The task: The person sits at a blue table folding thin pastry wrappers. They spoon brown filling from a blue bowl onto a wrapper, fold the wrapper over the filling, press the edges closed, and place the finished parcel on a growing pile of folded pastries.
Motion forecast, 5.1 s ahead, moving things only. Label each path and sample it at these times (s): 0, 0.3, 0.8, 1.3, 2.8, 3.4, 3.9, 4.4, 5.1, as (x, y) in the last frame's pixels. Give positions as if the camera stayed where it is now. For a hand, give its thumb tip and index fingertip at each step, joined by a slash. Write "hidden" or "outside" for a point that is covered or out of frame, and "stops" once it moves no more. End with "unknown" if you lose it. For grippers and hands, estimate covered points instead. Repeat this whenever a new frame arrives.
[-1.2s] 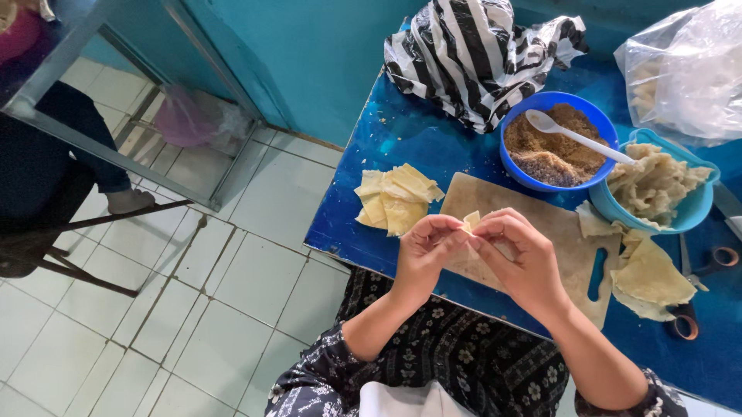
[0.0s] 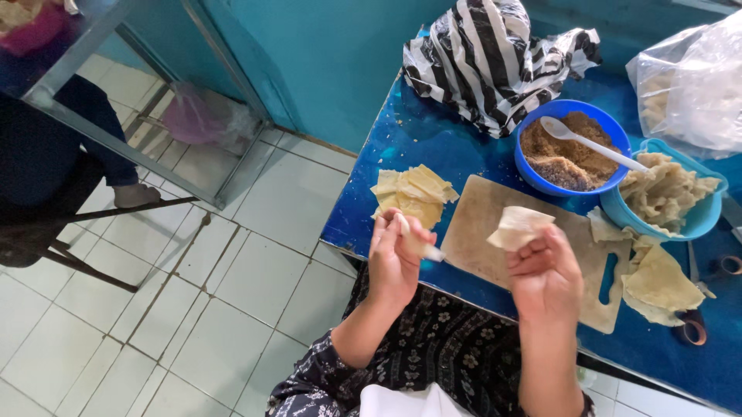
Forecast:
thin pale pastry wrapper: (518, 228) (467, 240) (480, 272) (505, 244) hidden hidden hidden hidden (531, 247)
thin pale pastry wrapper: (416, 240) (438, 283) hidden hidden (401, 166) (408, 182) (414, 195) (402, 197) hidden
thin yellow pastry wrapper: hidden hidden hidden hidden (444, 171) (441, 192) (443, 198) (475, 187) (455, 204)
left hand: (397, 215)/(404, 211) (447, 241)/(468, 244) (475, 263)/(481, 253) (494, 236)/(491, 230) (406, 168)/(401, 128) (410, 180)/(412, 158) (403, 196)/(418, 190) (385, 193)/(396, 184) (441, 199)/(450, 193)
right hand: (553, 227)/(547, 225) (459, 277)/(458, 266) (498, 266)/(492, 256) (520, 250)/(526, 240) (461, 175)/(456, 163) (454, 186)/(449, 188) (465, 185)/(458, 189) (509, 175)/(502, 175) (469, 194)/(463, 195)

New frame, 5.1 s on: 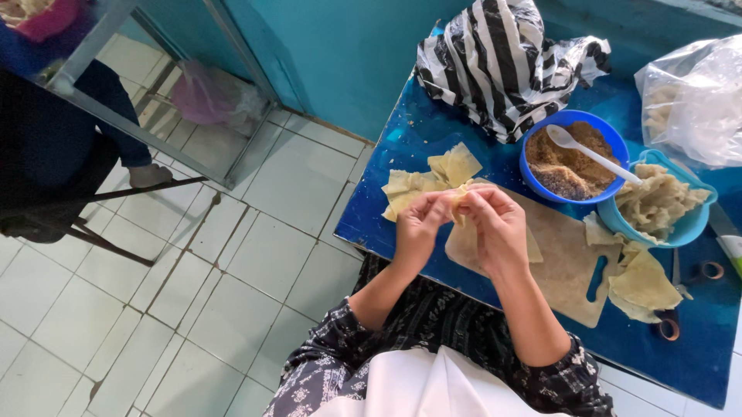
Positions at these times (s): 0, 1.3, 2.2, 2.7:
thin yellow pastry wrapper: (460, 203) (473, 195) (473, 188) (473, 184)
left hand: (447, 198)/(456, 192) (400, 194)/(391, 172) (472, 166)/(468, 166) (457, 175)/(456, 157)
right hand: (474, 194)/(469, 195) (506, 178)/(501, 179) (420, 207)/(415, 199) (497, 173)/(490, 174)

